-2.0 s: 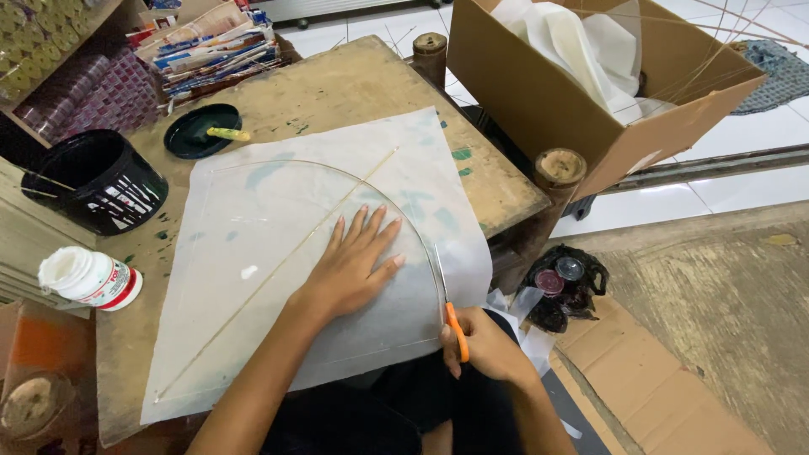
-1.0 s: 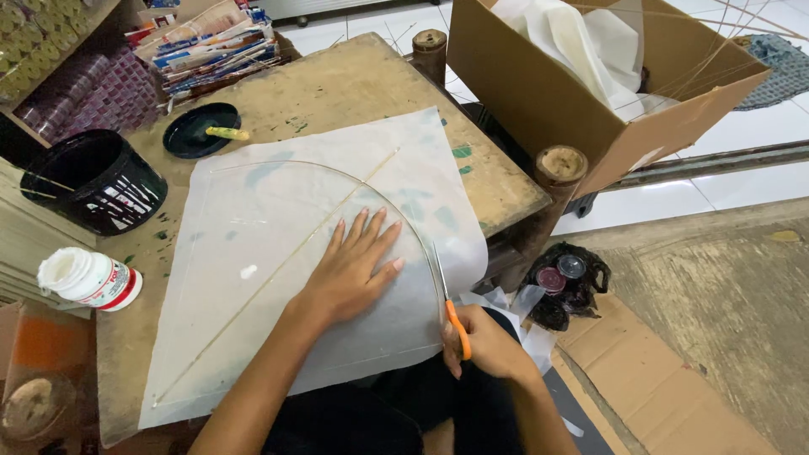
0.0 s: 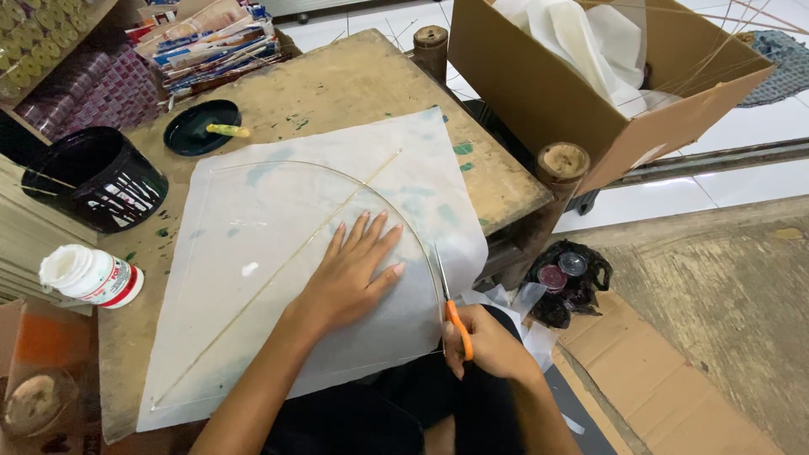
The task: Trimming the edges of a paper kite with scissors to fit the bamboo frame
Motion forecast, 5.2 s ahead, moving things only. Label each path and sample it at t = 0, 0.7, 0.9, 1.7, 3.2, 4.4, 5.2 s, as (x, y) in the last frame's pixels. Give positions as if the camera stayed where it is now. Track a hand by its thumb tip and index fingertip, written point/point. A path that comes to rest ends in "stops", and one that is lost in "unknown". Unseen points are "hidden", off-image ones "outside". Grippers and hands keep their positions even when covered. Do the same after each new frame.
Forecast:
white paper kite with bamboo frame: (310, 253) (311, 253) (314, 253) (313, 257) (312, 257) (317, 266) (313, 273)
left hand: (399, 268)/(397, 226) (391, 250)/(391, 215) (391, 250)/(387, 211) (389, 253)/(386, 214) (391, 256)/(390, 218) (394, 270)/(391, 228) (394, 254)/(391, 217)

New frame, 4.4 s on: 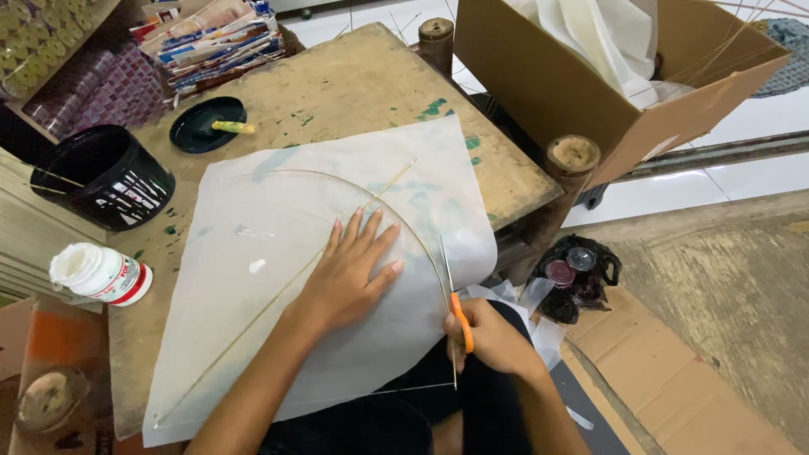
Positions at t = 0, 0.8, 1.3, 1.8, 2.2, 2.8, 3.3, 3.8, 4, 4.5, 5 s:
right hand: (442, 320)/(451, 346) (443, 325)/(453, 353) (444, 329)/(456, 359) (448, 327)/(470, 353) (441, 328)/(453, 357) (441, 319)/(450, 347) (441, 321)/(453, 347) (437, 318)/(461, 349) (437, 321)/(461, 349) (433, 325)/(460, 352) (437, 316)/(461, 344)

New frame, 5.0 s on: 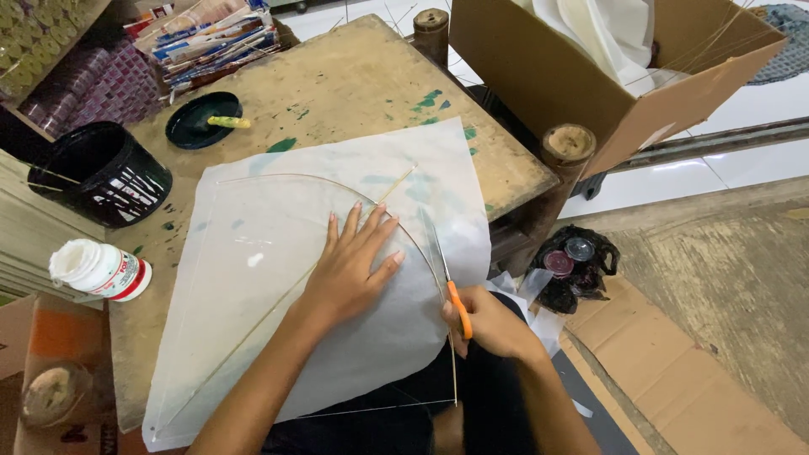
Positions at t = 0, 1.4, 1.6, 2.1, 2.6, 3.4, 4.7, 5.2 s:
left hand: (401, 254)/(396, 221) (406, 270)/(403, 232) (404, 268)/(401, 232) (402, 273)/(401, 233) (417, 268)/(412, 228) (414, 233)/(414, 208) (406, 226)/(403, 206) (407, 226)/(403, 205)
right hand: (435, 307)/(460, 335) (434, 316)/(461, 340) (436, 319)/(461, 340) (434, 318)/(459, 339) (450, 306)/(475, 325) (446, 307)/(473, 326) (443, 300)/(466, 323) (442, 301)/(466, 327)

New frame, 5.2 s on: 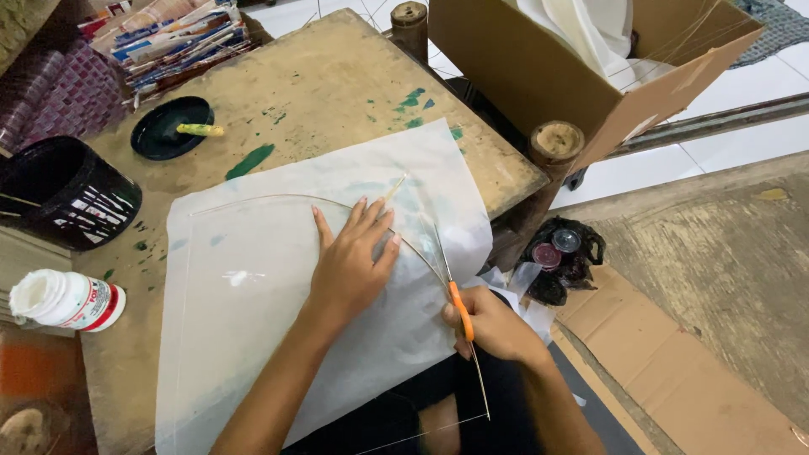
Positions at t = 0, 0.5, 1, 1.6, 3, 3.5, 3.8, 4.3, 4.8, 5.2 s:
orange-handled scissors: (453, 284) (449, 280) (449, 281) (447, 271) (443, 259) (443, 254) (439, 254) (440, 250) (441, 250) (444, 256)
right hand: (436, 312)/(462, 337) (434, 308)/(460, 328) (432, 310)/(456, 331) (431, 298)/(459, 320) (430, 284)/(458, 305) (431, 279)/(455, 305) (427, 281)/(453, 301) (428, 273)/(451, 302) (429, 273)/(451, 301) (438, 281)/(455, 299)

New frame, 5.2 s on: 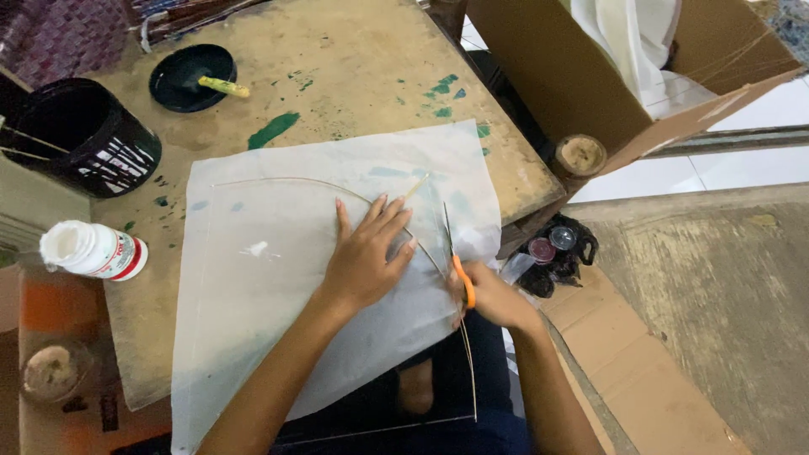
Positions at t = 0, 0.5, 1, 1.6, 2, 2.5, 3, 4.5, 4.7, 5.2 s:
orange-handled scissors: (455, 258) (472, 285) (458, 286) (446, 284) (440, 278) (443, 284) (444, 280) (435, 260) stops
white paper kite with bamboo frame: (317, 272) (313, 284) (312, 286) (306, 284) (307, 281) (308, 281) (307, 282) (306, 275) stops
left hand: (411, 242)/(409, 215) (409, 261)/(407, 227) (398, 260)/(401, 230) (387, 253)/(392, 228) (388, 253)/(393, 230) (390, 261)/(395, 229) (392, 260)/(395, 228) (395, 223)/(405, 204) (390, 228)/(403, 205) (386, 227)/(399, 202)
right hand: (447, 281)/(460, 300) (470, 315)/(477, 330) (459, 320)/(448, 326) (441, 315)/(447, 328) (432, 303)/(442, 320) (437, 305)/(432, 318) (440, 302)/(428, 315) (428, 278)/(428, 303) (426, 283)/(435, 318) (422, 281)/(421, 307)

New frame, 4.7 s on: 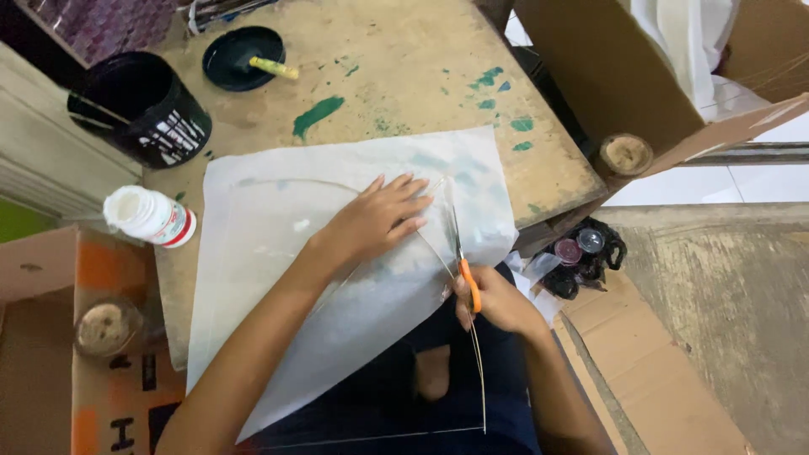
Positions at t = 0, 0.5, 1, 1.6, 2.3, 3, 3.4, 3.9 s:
orange-handled scissors: (463, 260) (460, 260) (460, 259) (459, 259) (459, 255) (467, 247) (474, 246) (479, 241)
right hand: (454, 280)/(459, 315) (449, 278)/(446, 303) (447, 276)/(445, 304) (451, 278)/(452, 306) (444, 274)/(447, 308) (455, 261)/(469, 293) (463, 263)/(477, 295) (471, 243)/(480, 290)

